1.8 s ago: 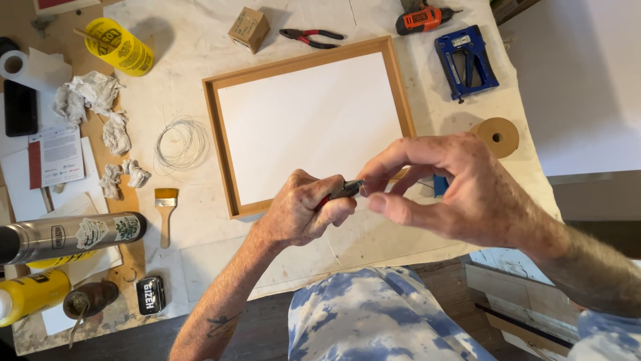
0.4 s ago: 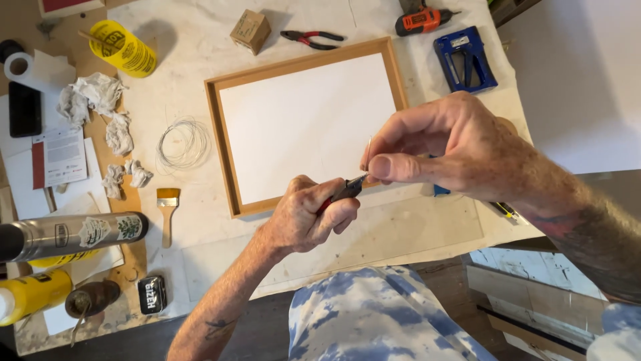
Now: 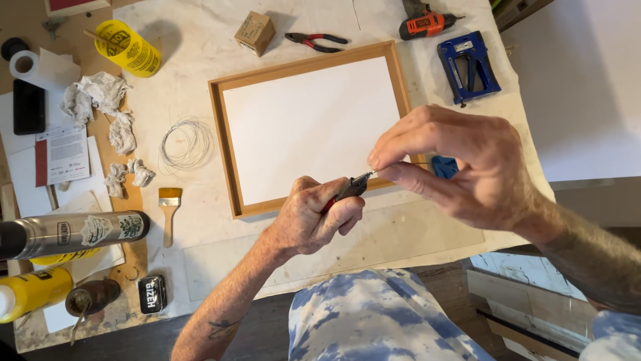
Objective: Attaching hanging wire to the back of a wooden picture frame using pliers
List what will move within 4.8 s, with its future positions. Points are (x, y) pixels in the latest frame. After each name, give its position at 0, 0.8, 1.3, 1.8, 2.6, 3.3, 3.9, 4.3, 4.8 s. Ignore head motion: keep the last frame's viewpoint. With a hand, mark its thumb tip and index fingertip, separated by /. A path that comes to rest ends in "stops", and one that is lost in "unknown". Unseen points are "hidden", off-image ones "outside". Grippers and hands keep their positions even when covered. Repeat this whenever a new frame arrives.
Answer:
small red-handled needle-nose pliers: (352, 188) (357, 207) (354, 201) (353, 197) (349, 194) stops
length of thin hanging wire: (373, 172) (383, 202) (375, 186) (372, 185) (373, 188) (371, 180) (472, 224) (370, 174) (472, 229)
left hand: (356, 200)/(346, 221) (366, 221)/(363, 217) (361, 216)/(348, 227) (359, 212)/(349, 220) (355, 211)/(337, 213) (354, 203)/(344, 224) (355, 203)/(343, 217) (355, 202)/(342, 220) (354, 203)/(338, 216)
right hand: (382, 169)/(384, 166) (395, 178)/(386, 194) (389, 199)/(387, 175) (392, 190)/(376, 173) (388, 189)/(381, 184) (377, 196)/(385, 174) (379, 173)/(379, 194) (384, 184)/(379, 164) (391, 189)/(380, 206)

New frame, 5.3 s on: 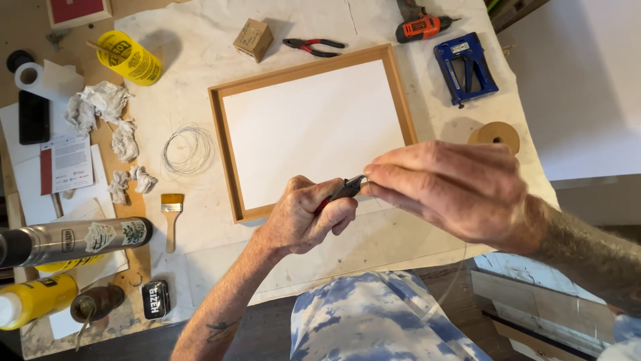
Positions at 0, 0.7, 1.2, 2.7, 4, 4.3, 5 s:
small red-handled needle-nose pliers: (347, 188) (344, 185) (345, 187) (380, 206) (377, 197) (373, 195) (371, 194)
length of thin hanging wire: (461, 263) (446, 291) (468, 283) (402, 144) (372, 112) (367, 103) (388, 100)
left hand: (350, 200)/(342, 221) (345, 198)/(338, 220) (347, 200)/(339, 215) (362, 204)/(367, 188) (364, 192)/(359, 186) (365, 190)/(357, 184) (365, 200)/(360, 177)
right hand: (370, 195)/(377, 178) (377, 180)/(377, 159) (374, 190)/(361, 182) (379, 218)/(381, 228) (372, 205)/(367, 204) (372, 207)/(369, 202) (375, 207)/(377, 210)

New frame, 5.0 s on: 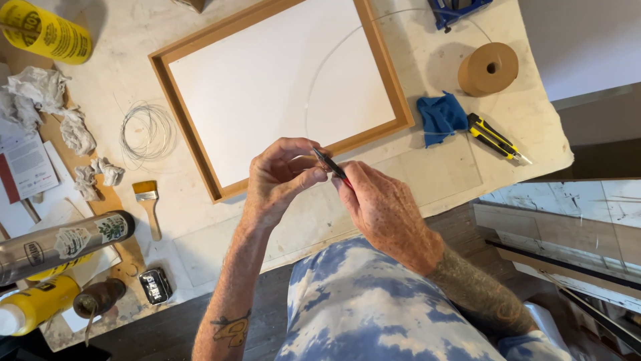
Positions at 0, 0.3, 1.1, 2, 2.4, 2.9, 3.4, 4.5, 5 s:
small red-handled needle-nose pliers: (333, 166) (331, 168) (343, 179) (352, 184) (355, 155) (368, 151) (379, 158) (430, 57) (430, 58)
length of thin hanging wire: (335, 47) (305, 41) (337, 65) (366, 89) (273, 57) (313, 183) (360, 72) (220, 115) (202, 33)
left hand: (326, 175)/(319, 149) (329, 174)/(321, 151) (333, 184)/(318, 161) (337, 171)/(341, 169) (312, 165)/(322, 168) (328, 179)/(320, 172) (326, 170)/(323, 167) (277, 163)/(274, 158) (227, 183)/(221, 176)
right hand: (338, 181)/(343, 184) (338, 185)/(342, 185) (325, 192)/(338, 197) (345, 191)/(341, 185) (327, 166)/(329, 178) (324, 167)/(323, 157) (336, 170)/(339, 161) (420, 73)/(427, 70) outside

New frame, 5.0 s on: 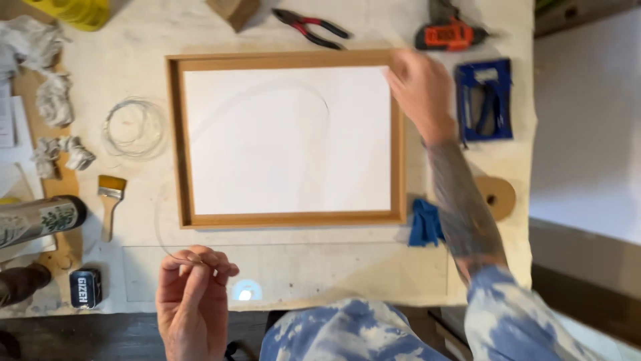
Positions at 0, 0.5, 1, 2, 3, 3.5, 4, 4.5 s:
large red-and-black pliers: (311, 27) outside (320, 213) hidden (348, 246) (347, 257) (343, 272) (344, 278)
length of thin hanging wire: (230, 100) (170, 51) (302, 166) (135, 285) outside outside outside outside
left hand: (200, 268)/(196, 264) (133, 239)/(137, 235) (236, 240)/(220, 227) (98, 287)/(112, 298) outside (268, 349)/(277, 349) (269, 360)/outside outside
right hand: (386, 70)/(395, 56) outside (246, 221)/(274, 213) unknown

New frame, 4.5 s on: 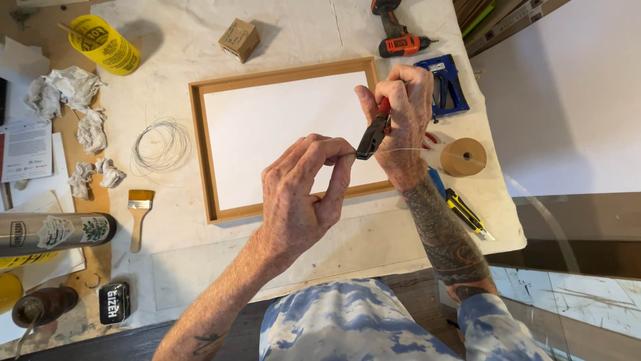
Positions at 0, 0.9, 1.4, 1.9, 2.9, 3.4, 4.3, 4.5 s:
large red-and-black pliers: (378, 125) (385, 135) (384, 137) (387, 147) (353, 160) (410, 85) (390, 97) (390, 97)
length of thin hanging wire: (451, 154) (488, 184) (371, 182) (473, 203) (423, 139) (408, 120) (264, 158) (243, 176)
left hand: (346, 152)/(349, 156) (358, 176)/(362, 175) (355, 180)/(362, 179) (367, 191)/(371, 191) (339, 177)/(343, 170) (315, 133)/(324, 141) (252, 165)/(252, 162) (235, 178)/(231, 172)
right hand: (360, 85)/(379, 96) (348, 90)/(377, 103) (360, 106)/(372, 103) (339, 110)/(372, 120) (328, 143)/(349, 147) (403, 99)/(413, 98) (288, 145)/(278, 162) (260, 179)/(253, 185)

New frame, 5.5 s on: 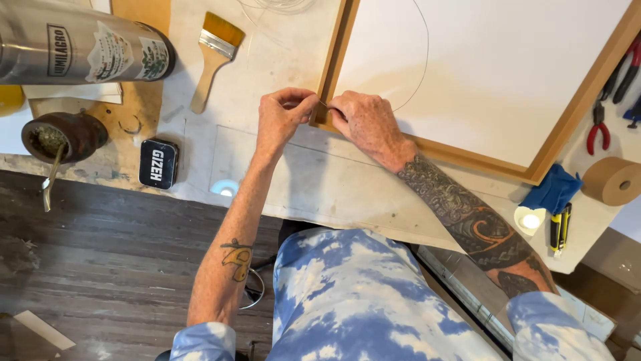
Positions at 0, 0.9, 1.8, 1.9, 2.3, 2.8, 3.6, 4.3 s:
length of thin hanging wire: (426, 60) (433, 72) (452, 119) (488, 121) (416, 132) (446, 143) stops
left hand: (320, 99)/(314, 95) (321, 97)/(312, 95) (316, 97)/(308, 94) (313, 96)/(305, 92) (309, 95)/(301, 92) (315, 99)/(310, 101) stops
right hand: (331, 112)/(333, 111) (335, 112)/(338, 115) (370, 123)/(369, 121) (399, 130)/(399, 127) (500, 155)/(499, 151) (555, 171)/(552, 167) (558, 171)/(560, 173) (561, 171)/(561, 171)

